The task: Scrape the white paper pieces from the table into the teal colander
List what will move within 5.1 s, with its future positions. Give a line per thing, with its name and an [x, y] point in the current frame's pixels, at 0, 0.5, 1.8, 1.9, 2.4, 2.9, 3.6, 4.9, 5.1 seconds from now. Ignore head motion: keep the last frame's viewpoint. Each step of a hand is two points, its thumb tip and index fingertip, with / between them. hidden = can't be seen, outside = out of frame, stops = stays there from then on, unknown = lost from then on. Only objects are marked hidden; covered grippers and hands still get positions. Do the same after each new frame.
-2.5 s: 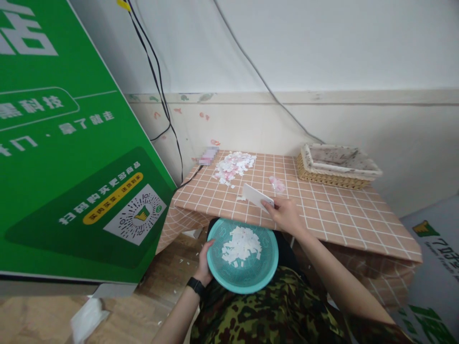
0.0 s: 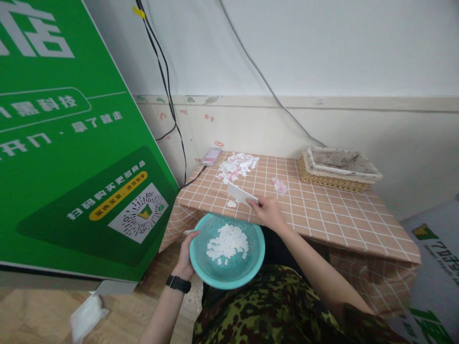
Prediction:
teal colander: [227, 250] [228, 250] [242, 264] [247, 265] [246, 262] [245, 260] [246, 256] stops
flat white scraper: [242, 195] [247, 200] [258, 186] [263, 185] [262, 180] [260, 167] [256, 166] [259, 164] [262, 163]
left hand: [201, 233]/[205, 233] [201, 233]/[205, 232] [216, 242]/[217, 244] [219, 243]/[221, 246] stops
right hand: [250, 201]/[251, 207] [256, 205]/[255, 212] [266, 194]/[264, 197] [267, 193]/[266, 196] [266, 189]/[265, 186] [267, 168]/[270, 176] [262, 165]/[267, 169] [265, 164]/[267, 167] [267, 163]/[269, 165]

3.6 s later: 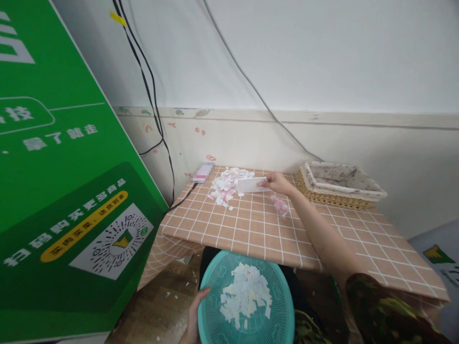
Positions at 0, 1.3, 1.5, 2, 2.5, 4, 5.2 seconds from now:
flat white scraper: [252, 184] [256, 182] [259, 180] [253, 185] [255, 189] [256, 188] [257, 196]
right hand: [259, 183]/[265, 187] [263, 182]/[264, 184] [265, 181]/[267, 183] [259, 187]/[262, 188] [261, 190]/[262, 190] [262, 189]/[261, 189] [265, 198]/[266, 200]

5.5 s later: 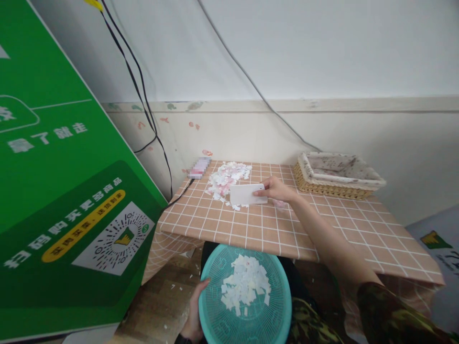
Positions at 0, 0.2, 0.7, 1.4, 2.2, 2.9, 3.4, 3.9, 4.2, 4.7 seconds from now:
teal colander: [245, 293] [245, 293] [245, 295] [234, 297] [230, 295] stops
flat white scraper: [248, 194] [246, 190] [260, 195] [253, 215] [244, 222] [242, 202] [236, 231] [251, 198] [250, 201] [252, 203]
small clump of white paper pieces: hidden [237, 208] [237, 213] [235, 218] [231, 227] hidden hidden hidden hidden hidden
left hand: [210, 279]/[217, 281] [210, 279]/[219, 281] [211, 279]/[218, 282] [199, 274]/[206, 272] [195, 267]/[202, 266] stops
right hand: [255, 194]/[258, 196] [253, 192]/[256, 195] [266, 197]/[273, 204] [263, 221]/[256, 221] [255, 227]/[248, 224] [251, 206]/[255, 213] [249, 227]/[249, 231] [258, 200]/[268, 209] [258, 204]/[265, 210] [260, 204]/[267, 210]

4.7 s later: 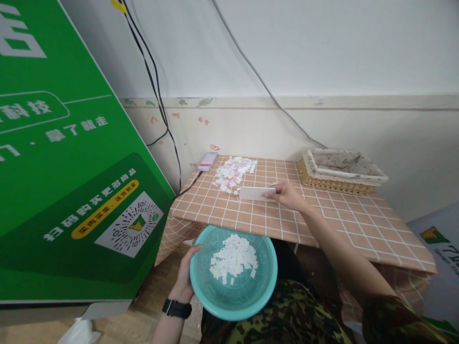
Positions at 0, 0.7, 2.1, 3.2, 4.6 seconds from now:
teal colander: [234, 272] [234, 272] [233, 273] [244, 275] [245, 277]
flat white scraper: [257, 193] [249, 201] [257, 181] [265, 214] [258, 188]
left hand: [203, 247]/[209, 247] [204, 248]/[206, 248] [204, 248]/[207, 249] [214, 250]/[220, 251] [214, 252]/[219, 253]
right hand: [265, 193]/[271, 200] [257, 202]/[264, 211] [264, 182]/[268, 184] [282, 217]/[271, 213] [268, 196]/[265, 195]

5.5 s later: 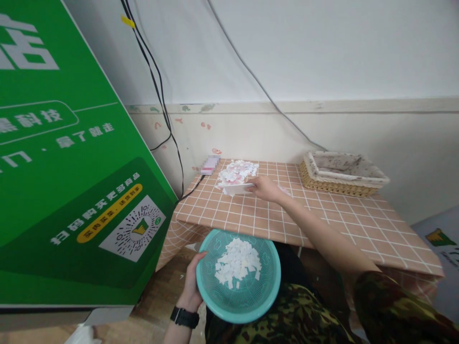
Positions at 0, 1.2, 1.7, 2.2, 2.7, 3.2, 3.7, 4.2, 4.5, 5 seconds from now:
flat white scraper: [239, 188] [244, 184] [246, 187] [254, 194] [245, 192] [242, 199] [239, 219] [252, 206] [259, 192] [258, 189]
left hand: [209, 254]/[212, 255] [208, 253]/[213, 254] [208, 253]/[212, 253] [208, 253]/[212, 254] [207, 253]/[211, 252] [203, 253]/[208, 252] [204, 252]/[209, 250] [203, 256]/[210, 251] [203, 269]/[211, 257] [204, 271]/[213, 262]
right hand: [249, 189]/[250, 190] [254, 184]/[255, 187] [254, 187]/[256, 190] [262, 197]/[264, 203] [254, 195]/[253, 198] [250, 203]/[243, 200] [251, 223]/[241, 218] [261, 210]/[257, 209] [266, 197]/[266, 198] [266, 194]/[264, 195]

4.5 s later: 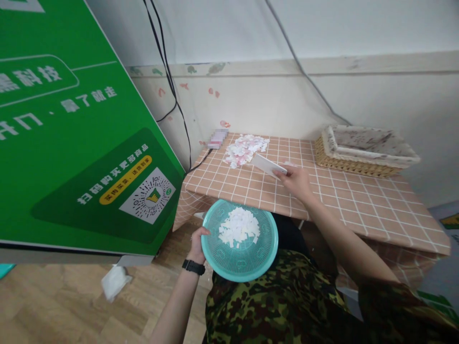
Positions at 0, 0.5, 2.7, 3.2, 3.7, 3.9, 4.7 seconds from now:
teal colander: [240, 239] [241, 243] [271, 237] stops
flat white scraper: [269, 166] [268, 163] [256, 147] [256, 151] [255, 150] [255, 150] [249, 150]
left hand: [211, 232]/[219, 223] [212, 234]/[220, 227] [240, 218]/[247, 222] [238, 221]/[245, 224] unknown
right hand: [276, 171]/[275, 172] [276, 168]/[274, 169] [264, 147]/[267, 150] [264, 150]/[269, 152] [261, 149]/[267, 152] [261, 150]/[267, 152] [257, 150]/[262, 153]

